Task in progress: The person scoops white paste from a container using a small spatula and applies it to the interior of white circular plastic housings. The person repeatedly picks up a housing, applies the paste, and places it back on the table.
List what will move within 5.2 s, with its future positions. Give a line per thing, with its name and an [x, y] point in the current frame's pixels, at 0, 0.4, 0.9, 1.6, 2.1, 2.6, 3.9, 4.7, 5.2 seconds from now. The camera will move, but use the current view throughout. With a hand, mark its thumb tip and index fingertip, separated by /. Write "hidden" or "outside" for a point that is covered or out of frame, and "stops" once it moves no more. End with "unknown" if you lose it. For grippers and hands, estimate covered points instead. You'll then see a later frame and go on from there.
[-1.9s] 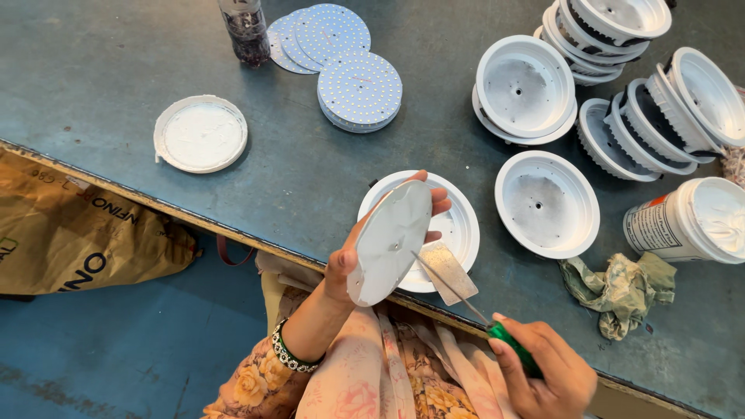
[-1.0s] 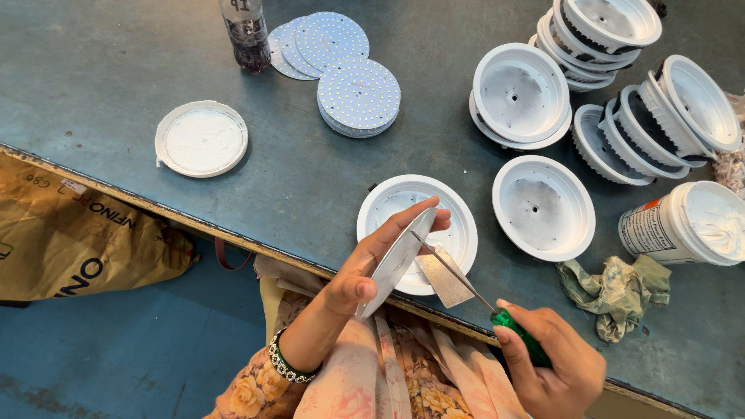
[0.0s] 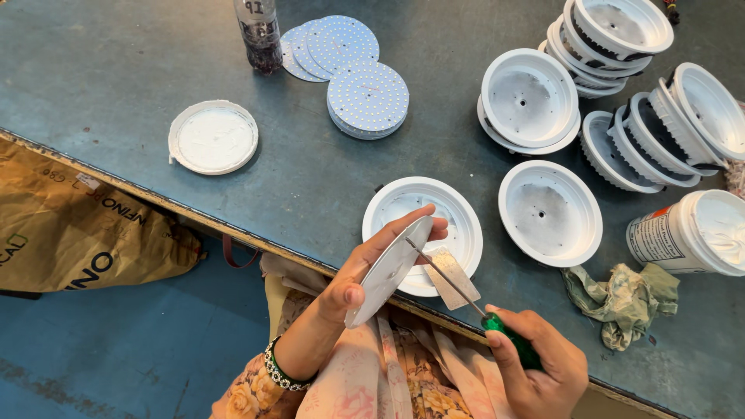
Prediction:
round LED board: [390, 270] [388, 269] [385, 275] [382, 273] [357, 258] [354, 250] [384, 272] stops
green-handled screwdriver: [477, 310] [476, 315] [472, 312] [480, 301] [479, 304] [472, 301] [533, 276] [453, 291] [457, 298]
left hand: [354, 292]/[427, 212] [363, 301]/[424, 217] [377, 314]/[424, 219] [357, 286]/[415, 215] [336, 273]/[399, 206] [328, 268]/[392, 197] [344, 277]/[418, 213] [338, 273]/[407, 206] [341, 281]/[409, 207]
right hand: [489, 330]/[498, 311] [488, 330]/[503, 321] [495, 326]/[480, 318] [493, 321]/[509, 305] [487, 318]/[505, 304] [480, 322]/[498, 304] [520, 293]/[541, 288] [462, 315]/[480, 303] [469, 321]/[484, 308]

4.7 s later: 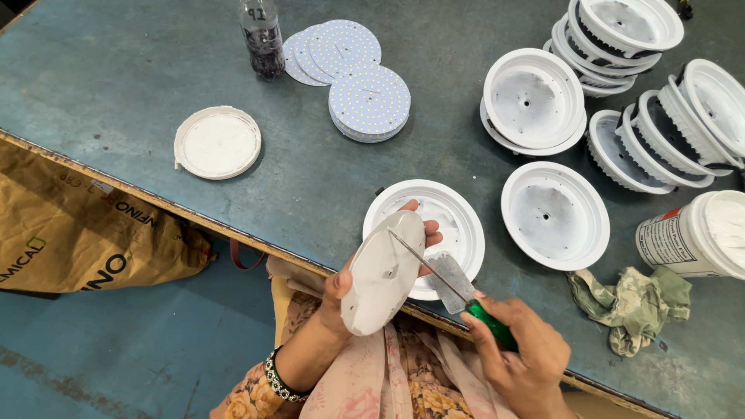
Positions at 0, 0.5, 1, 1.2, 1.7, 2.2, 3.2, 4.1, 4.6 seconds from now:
round LED board: [383, 272] [386, 273] [384, 275] [380, 276] [372, 279] [404, 304] [309, 232] [338, 216] [415, 214]
green-handled screwdriver: [456, 293] [462, 299] [459, 303] [464, 307] [475, 300] [447, 290] [527, 290] [582, 314] [582, 314]
small flat spatula: [452, 282] [452, 282] [452, 282] [452, 282] [452, 282] [452, 282] [452, 282] [457, 244] [516, 234]
left hand: [340, 276]/[410, 207] [343, 283]/[412, 208] [349, 292]/[415, 210] [355, 303]/[415, 213] [362, 316]/[410, 226] [412, 362]/[438, 257] [253, 232]/[329, 163] [293, 210]/[353, 151] [437, 250]/[436, 163]
right hand: [466, 316]/[484, 305] [474, 323]/[489, 310] [467, 325]/[482, 308] [474, 331]/[488, 316] [484, 314]/[499, 311] [472, 306]/[457, 311] [537, 302]/[546, 296] [480, 253]/[472, 241] [536, 244]/[534, 242]

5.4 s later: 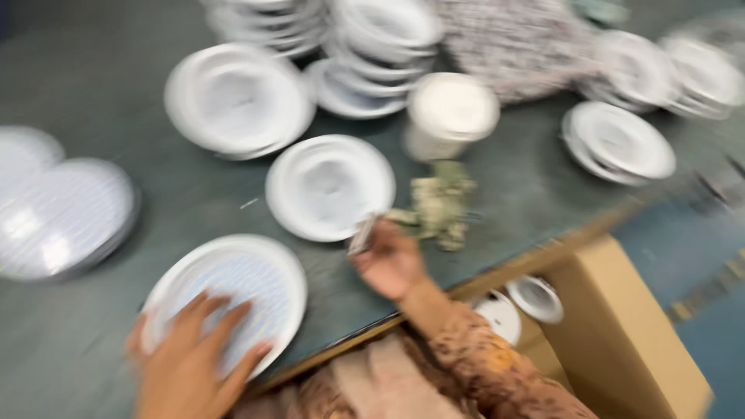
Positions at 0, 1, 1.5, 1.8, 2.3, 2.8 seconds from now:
round LED board: [231, 305] [203, 317] [191, 281] [87, 150] [58, 24] hidden
white circular plastic housing: [226, 308] [217, 312] [202, 274] [93, 148] [69, 46] [69, 46]
white circular plastic housing: [239, 98] [239, 98] [239, 98] [239, 98] [230, 85] [168, 220]
left hand: [265, 350]/[245, 306] [233, 389]/[214, 349] [206, 343]/[196, 327] [119, 195]/[103, 182] [186, 74]/[150, 64] [106, 231]/[85, 214]

